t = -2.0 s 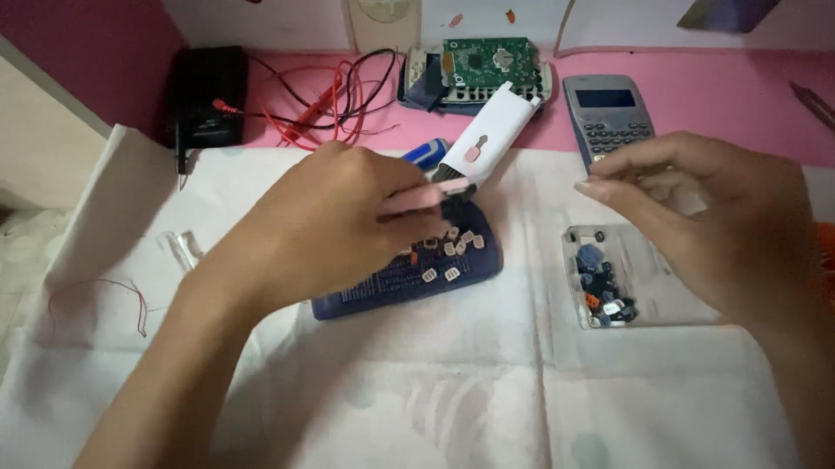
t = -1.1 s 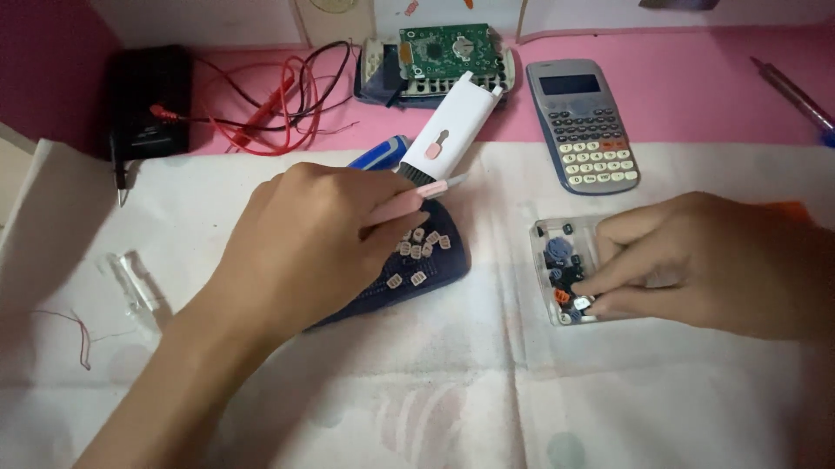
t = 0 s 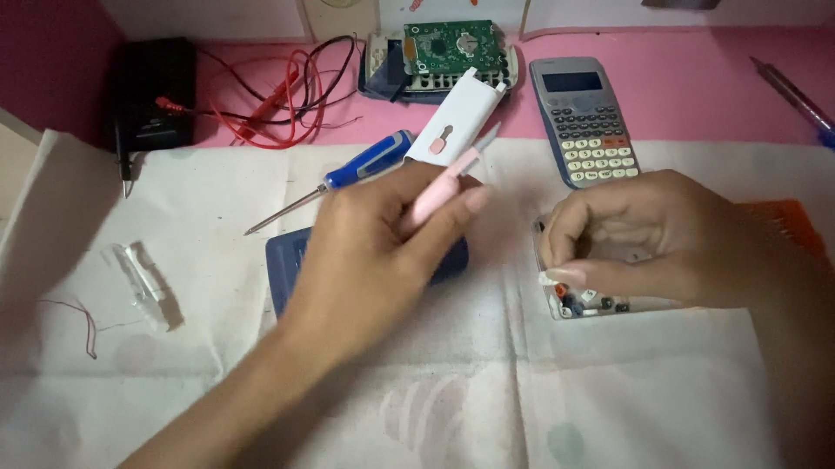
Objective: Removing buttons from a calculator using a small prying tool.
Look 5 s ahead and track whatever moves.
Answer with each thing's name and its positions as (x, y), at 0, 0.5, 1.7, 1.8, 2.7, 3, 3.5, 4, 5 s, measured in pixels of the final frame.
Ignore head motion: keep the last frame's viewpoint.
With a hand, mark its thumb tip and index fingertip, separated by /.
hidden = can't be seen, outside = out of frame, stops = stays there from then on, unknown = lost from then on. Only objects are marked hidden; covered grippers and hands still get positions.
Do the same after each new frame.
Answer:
pink cleaning pen with gray tip: (441, 190) (472, 233) (504, 250) (504, 249) (494, 246) (491, 237) (491, 237) (497, 241) (489, 233)
small white calculator button: (547, 278) (533, 240) (536, 222) (536, 223) (525, 220) (516, 218) (522, 212) (529, 211) (538, 186)
left hand: (479, 200)/(455, 232) (507, 237)/(492, 273) (502, 262)/(535, 185) (506, 263)/(538, 183) (509, 258)/(544, 183) (509, 250)/(538, 178) (506, 251)/(541, 175) (502, 259)/(539, 176) (497, 253)/(523, 167)
right hand: (561, 285)/(563, 284) (547, 241)/(548, 243) (536, 232)/(534, 172) (533, 235)/(537, 173) (522, 232)/(528, 178) (518, 233)/(522, 174) (523, 225)/(528, 168) (528, 226)/(529, 168) (558, 198)/(532, 164)

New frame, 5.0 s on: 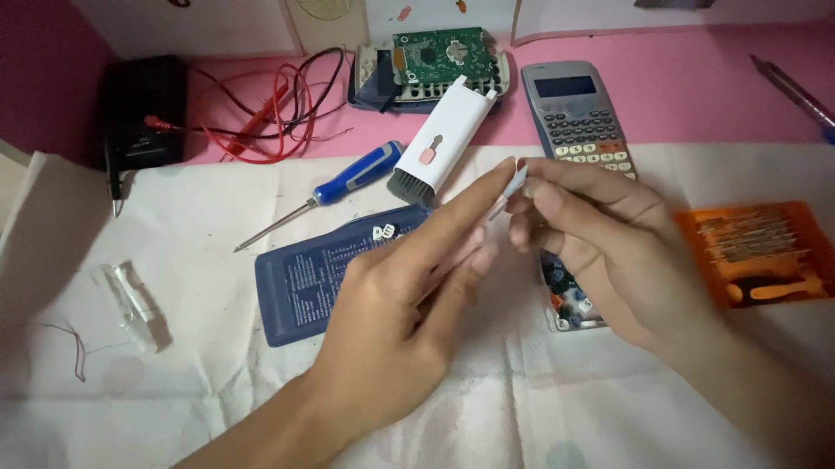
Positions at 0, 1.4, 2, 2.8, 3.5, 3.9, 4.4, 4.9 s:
pink cleaning pen with gray tip: (472, 240) (498, 254) (494, 256) (498, 256) (487, 249) (483, 249) stops
small white calculator button: (524, 189) hidden hidden hidden hidden (530, 213) (524, 225) (518, 235)
left hand: (482, 260)/(504, 170) (506, 267)/(522, 173) (498, 270)/(527, 175) (504, 270)/(535, 173) (493, 265)/(521, 176) (495, 262)/(521, 172) (495, 266)/(526, 175) (492, 267)/(546, 187)
right hand: (547, 200)/(519, 167) (529, 232)/(521, 207) (537, 230)/(546, 207) (539, 225)/(541, 194) (536, 223)/(528, 186) (536, 227)/(543, 178) (525, 235)/(529, 184) (525, 230)/(567, 152)

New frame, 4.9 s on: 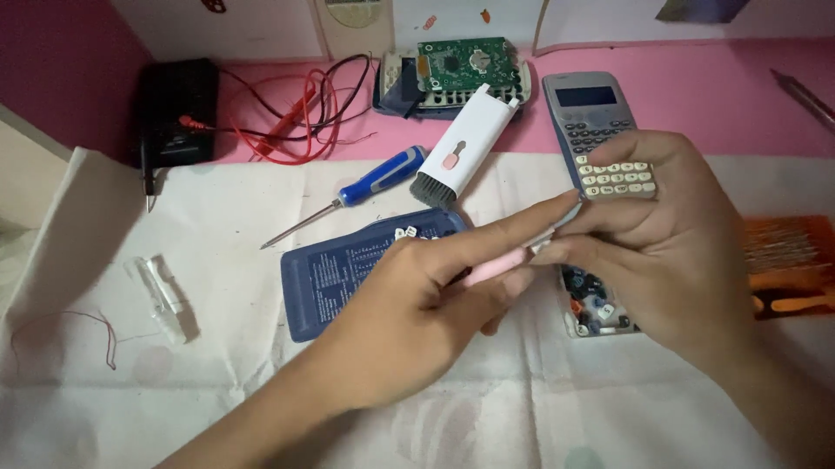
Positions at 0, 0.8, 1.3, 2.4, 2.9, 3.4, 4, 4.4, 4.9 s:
small white calculator button: (540, 246) (521, 268) (530, 260) (542, 239) (534, 245) (541, 238) (549, 231) (541, 237) (544, 244)
left hand: (518, 277)/(574, 201) (498, 292)/(564, 228) (505, 283)/(565, 221) (506, 278)/(563, 201) (519, 281)/(555, 195) (519, 281)/(554, 200) (524, 282)/(554, 197) (525, 281)/(547, 193) (518, 279)/(557, 194)
right hand: (547, 242)/(591, 167) (530, 268)/(600, 211) (538, 254)/(594, 206) (548, 241)/(591, 192) (537, 254)/(534, 191) (555, 235)/(550, 197) (547, 237)/(548, 231) (542, 252)/(552, 230) (538, 256)/(549, 242)

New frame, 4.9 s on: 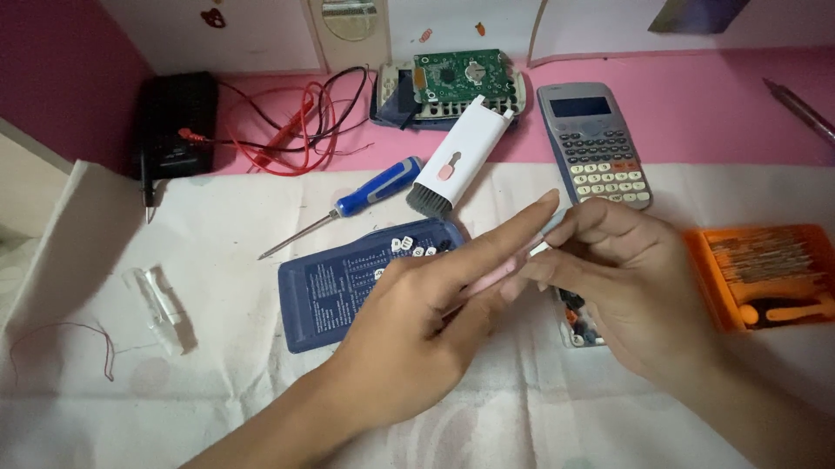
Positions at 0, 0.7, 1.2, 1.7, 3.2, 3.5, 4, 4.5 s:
right hand: (531, 262)/(542, 248) (532, 262)/(550, 247) (525, 262)/(547, 246) (536, 265)/(544, 242) (541, 261)/(543, 232) (539, 261)/(557, 240) (540, 268)/(561, 247) (539, 270)/(557, 253)

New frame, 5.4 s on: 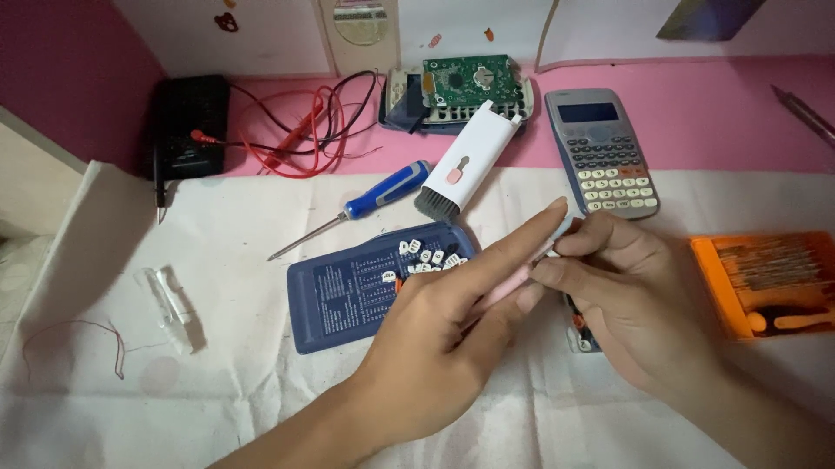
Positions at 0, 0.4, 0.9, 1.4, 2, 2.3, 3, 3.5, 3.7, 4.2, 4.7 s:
small white calculator button: (552, 254) (549, 252) (547, 247) (552, 248) (548, 234) (551, 235) (539, 247) (541, 242) stops
right hand: (548, 271)/(569, 255) (547, 273)/(564, 254) (550, 265)/(558, 234) (549, 263)/(561, 240) (554, 254)/(543, 224) (557, 248)/(542, 235) (543, 259)/(536, 215) (546, 254)/(539, 198) (546, 255)/(540, 198) (539, 251)/(531, 197) (544, 254)/(538, 192)

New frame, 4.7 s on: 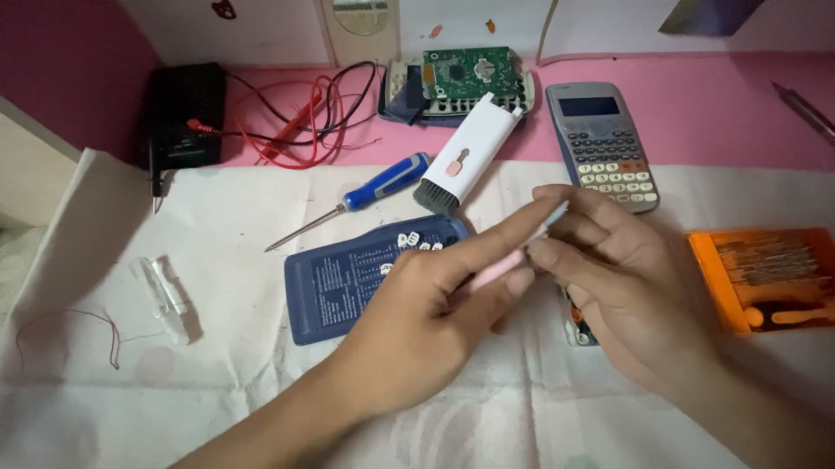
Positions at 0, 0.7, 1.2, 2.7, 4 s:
pink cleaning pen with gray tip: (505, 264) (500, 259) (497, 261) (501, 261) (471, 237)
small white calculator button: (541, 236) (530, 239) (531, 240) (534, 240) (514, 244)
left hand: (525, 279)/(556, 197) (511, 271)/(548, 196) (506, 272)/(545, 195) (520, 274)/(550, 194) (514, 258)/(520, 242)

